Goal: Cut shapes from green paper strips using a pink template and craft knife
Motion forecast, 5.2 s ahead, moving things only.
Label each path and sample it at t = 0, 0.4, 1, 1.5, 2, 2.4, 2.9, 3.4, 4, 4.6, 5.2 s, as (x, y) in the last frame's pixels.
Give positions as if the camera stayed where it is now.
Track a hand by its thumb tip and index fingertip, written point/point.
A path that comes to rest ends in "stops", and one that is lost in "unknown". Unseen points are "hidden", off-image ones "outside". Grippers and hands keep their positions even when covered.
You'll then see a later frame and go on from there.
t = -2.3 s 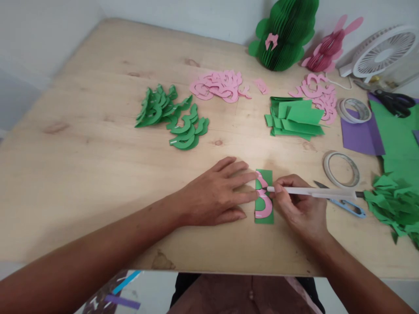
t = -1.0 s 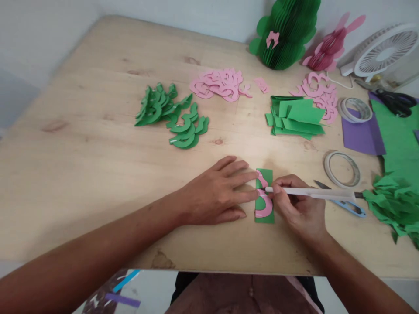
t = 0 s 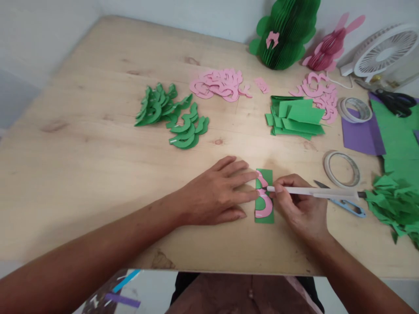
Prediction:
white pen-style craft knife: (315, 192) (315, 192) (316, 195) (313, 195) (312, 197) (312, 198) (313, 199) (315, 200) (314, 203) (311, 204) (313, 207)

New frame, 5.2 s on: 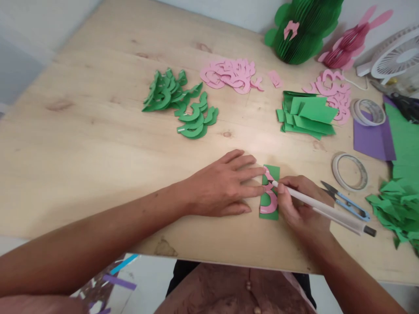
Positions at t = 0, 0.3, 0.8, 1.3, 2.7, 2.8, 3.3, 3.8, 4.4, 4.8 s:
white pen-style craft knife: (322, 207) (323, 207) (325, 207) (329, 205) (326, 202) (325, 202) (327, 201) (316, 209) (309, 213) (308, 213)

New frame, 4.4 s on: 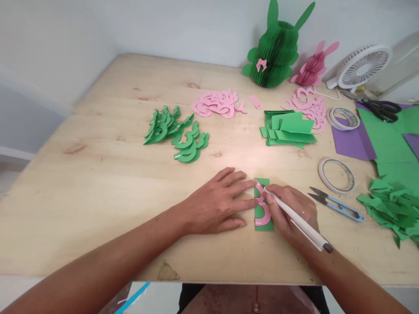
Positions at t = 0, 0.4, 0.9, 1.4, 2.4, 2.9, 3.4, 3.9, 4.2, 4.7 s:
white pen-style craft knife: (297, 219) (296, 219) (302, 200) (299, 202) (302, 204) (305, 205) (301, 204) (299, 207) stops

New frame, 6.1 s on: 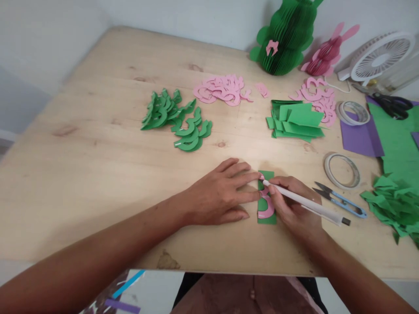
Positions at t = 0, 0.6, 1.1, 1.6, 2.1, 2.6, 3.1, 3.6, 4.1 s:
white pen-style craft knife: (305, 201) (306, 202) (308, 203) (310, 203) (312, 203) stops
right hand: (272, 186)/(269, 186) (273, 187)/(270, 188) (273, 187)/(271, 187) (274, 188)/(272, 189) (276, 187)/(274, 190) (277, 188)/(275, 192) (276, 189)/(275, 192) stops

